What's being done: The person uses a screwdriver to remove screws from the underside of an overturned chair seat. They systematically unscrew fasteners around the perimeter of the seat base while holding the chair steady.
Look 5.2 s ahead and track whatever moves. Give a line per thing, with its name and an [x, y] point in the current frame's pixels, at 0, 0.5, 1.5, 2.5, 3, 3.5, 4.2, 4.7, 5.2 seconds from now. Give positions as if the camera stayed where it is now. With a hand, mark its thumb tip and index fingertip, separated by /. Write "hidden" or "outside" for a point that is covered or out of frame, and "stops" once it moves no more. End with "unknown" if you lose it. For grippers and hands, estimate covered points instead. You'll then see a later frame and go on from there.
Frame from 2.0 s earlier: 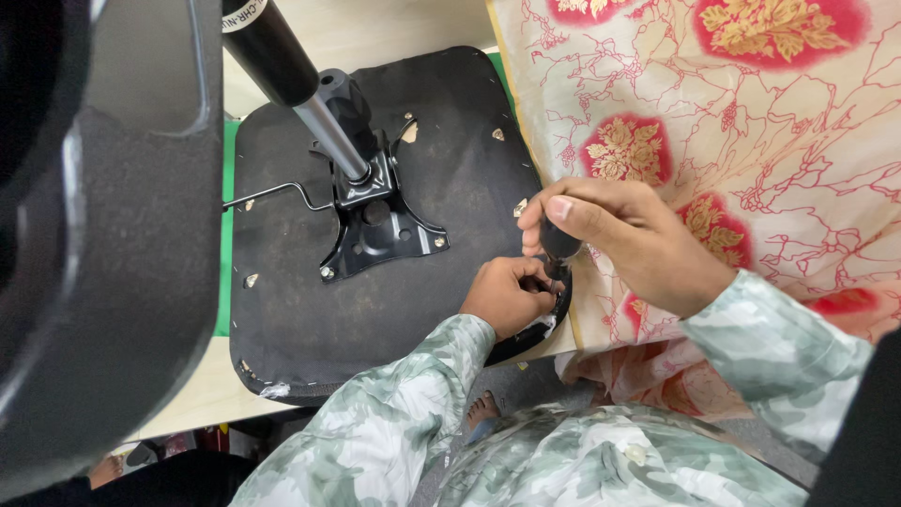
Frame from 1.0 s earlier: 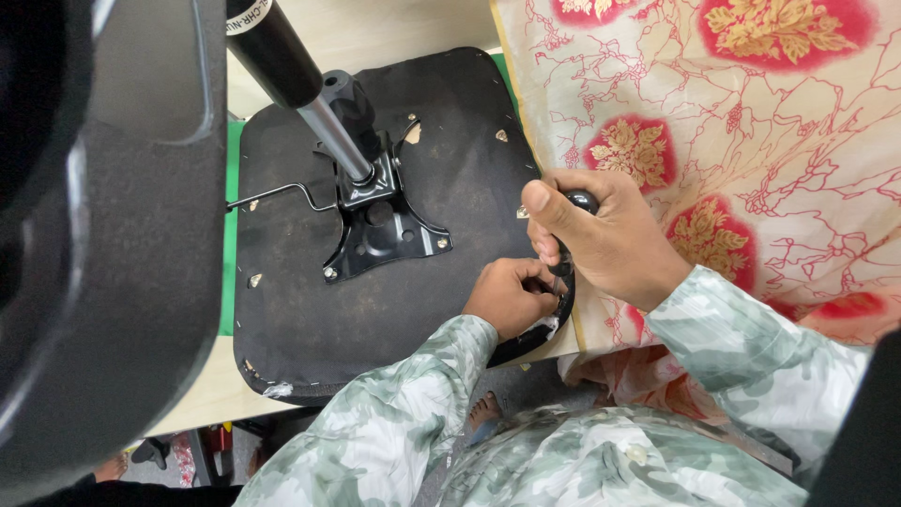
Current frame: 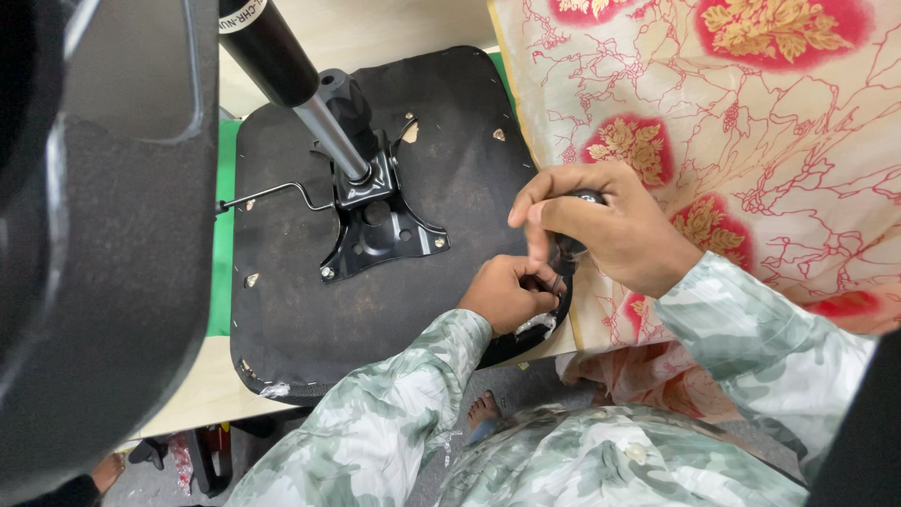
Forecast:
black-handled screwdriver: [572, 239] [561, 238] [564, 237] [561, 242] [570, 231] [573, 233] [506, 141] [503, 123] [505, 116]
left hand: [552, 305]/[557, 292] [552, 301]/[555, 290] [548, 302]/[555, 289] [549, 299]/[552, 293] [552, 305]/[561, 293] [561, 297]/[562, 286] [520, 199]/[513, 195] stops
right hand: [543, 216]/[528, 231] [560, 193]/[532, 220] [530, 192]/[528, 223] [529, 234]/[524, 238] [529, 179]/[539, 224] [558, 185]/[554, 209] [484, 82]/[488, 112] [474, 65]/[480, 97] [471, 54]/[478, 89]

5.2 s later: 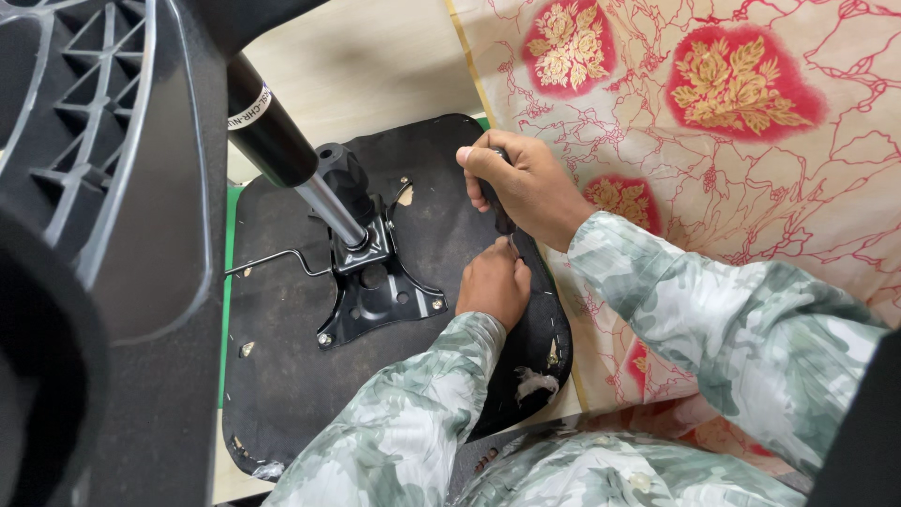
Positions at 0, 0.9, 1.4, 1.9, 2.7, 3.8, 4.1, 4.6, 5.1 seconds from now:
black-handled screwdriver: [497, 203] [507, 203] [505, 217] [514, 215] [512, 211] [515, 196] [517, 200] [525, 202] [511, 206]
right hand: [465, 154]/[472, 180] [472, 153]/[481, 181] [471, 197]/[476, 209] [491, 183]/[503, 211] [504, 170]/[488, 186] [475, 136]/[493, 181] [505, 158]/[496, 184] [489, 176]/[506, 176] [456, 169]/[479, 199]

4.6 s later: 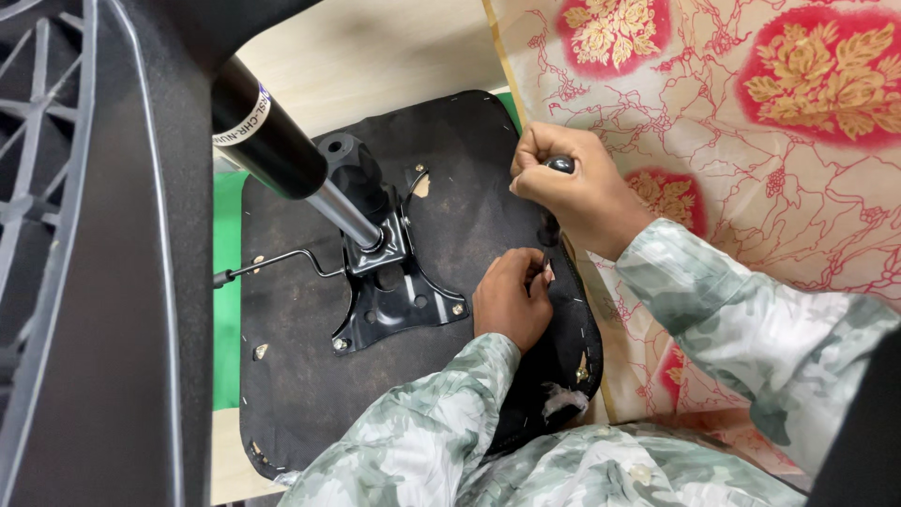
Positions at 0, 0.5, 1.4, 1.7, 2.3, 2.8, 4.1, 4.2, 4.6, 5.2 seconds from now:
black-handled screwdriver: [553, 211] [538, 219] [557, 208] [538, 218] [538, 220] [547, 212] [539, 217] [543, 209] [538, 213] [533, 224]
right hand: [514, 181]/[533, 181] [477, 175]/[501, 207] [521, 138]/[529, 176] [522, 173]/[501, 175] [502, 180]/[484, 210] [518, 161]/[523, 197] [532, 180]/[512, 200] [529, 180]/[529, 179] [492, 190]/[499, 190] [517, 184]/[505, 217]

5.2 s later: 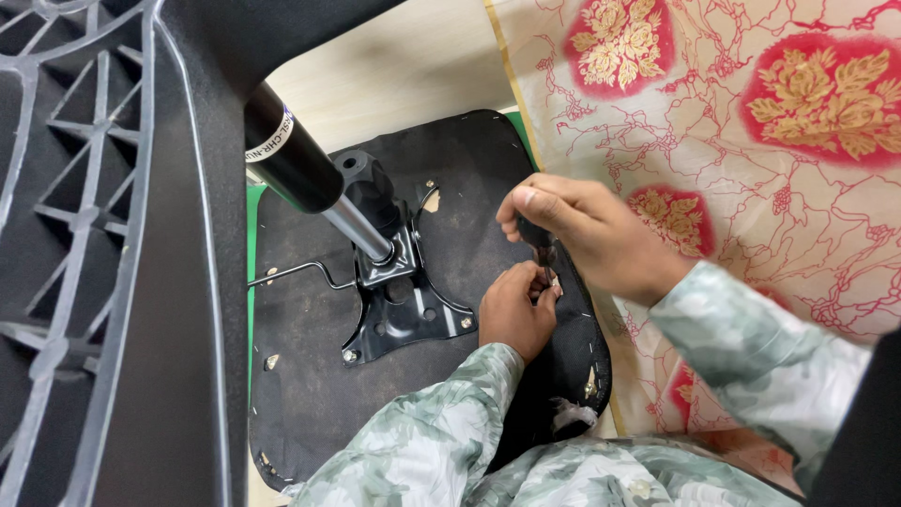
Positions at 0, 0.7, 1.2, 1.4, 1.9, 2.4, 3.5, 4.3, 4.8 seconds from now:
black-handled screwdriver: [538, 237] [537, 237] [547, 238] [562, 231] [543, 220] [549, 220] [559, 221] [541, 230] [548, 229]
right hand: [523, 198]/[511, 230] [477, 202]/[514, 242] [536, 203]/[522, 218] [536, 210]/[566, 215] [494, 171]/[519, 215] [526, 197]/[542, 200] [524, 184]/[533, 192] [531, 204]/[526, 218] [497, 198]/[505, 226]

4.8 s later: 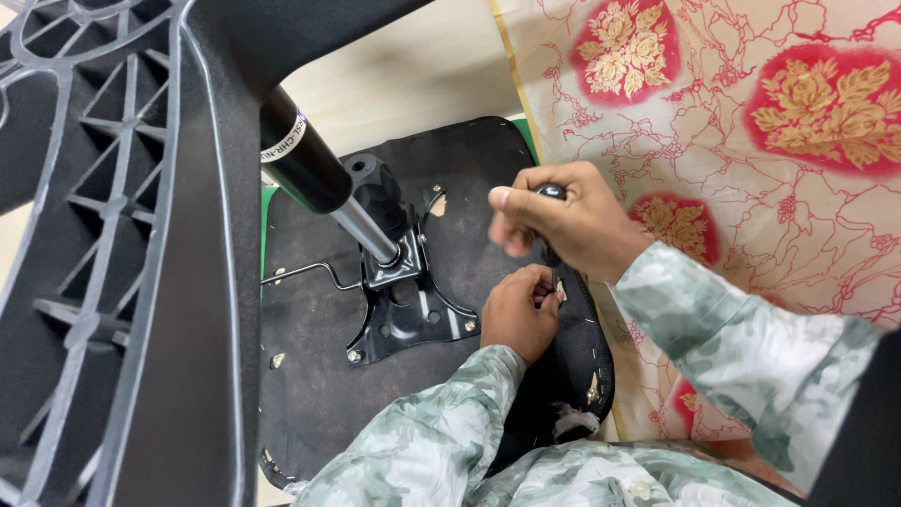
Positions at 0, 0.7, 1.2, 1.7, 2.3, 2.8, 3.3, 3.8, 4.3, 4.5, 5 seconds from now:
black-handled screwdriver: [550, 230] [541, 232] [549, 228] [540, 240] [567, 219] [561, 228] [560, 152] [544, 119] [538, 123] stops
left hand: [561, 294]/[551, 283] [557, 291]/[550, 282] [559, 294]/[552, 281] [558, 293]/[548, 285] [556, 293]/[552, 281] [561, 293]/[556, 282] [538, 224]/[538, 213] [536, 188]/[536, 179] [534, 191]/[535, 185] [535, 191]/[536, 180] [535, 193]/[531, 191]
right hand: [501, 199]/[508, 226] [510, 215]/[535, 211] [500, 187]/[525, 233] [520, 209]/[505, 223] [523, 171]/[531, 194] [563, 194]/[541, 208] [569, 103]/[543, 116] [540, 77]/[522, 80] [529, 87]/[515, 91] [534, 84]/[517, 89] [534, 76]/[510, 81]

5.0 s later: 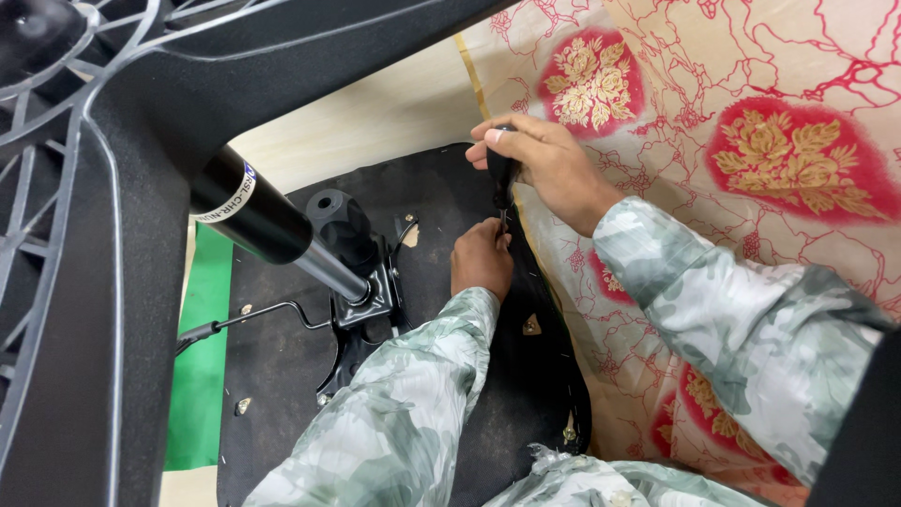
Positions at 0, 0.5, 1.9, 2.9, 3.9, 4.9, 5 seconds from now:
left hand: [506, 233]/[502, 231] [503, 239]/[504, 226] [516, 267]/[500, 219] stops
right hand: [496, 133]/[475, 136] [472, 153]/[485, 154] [480, 146]/[470, 149] [460, 154]/[491, 154] [459, 132]/[460, 161] [474, 152]/[470, 168] [459, 141]/[478, 169]

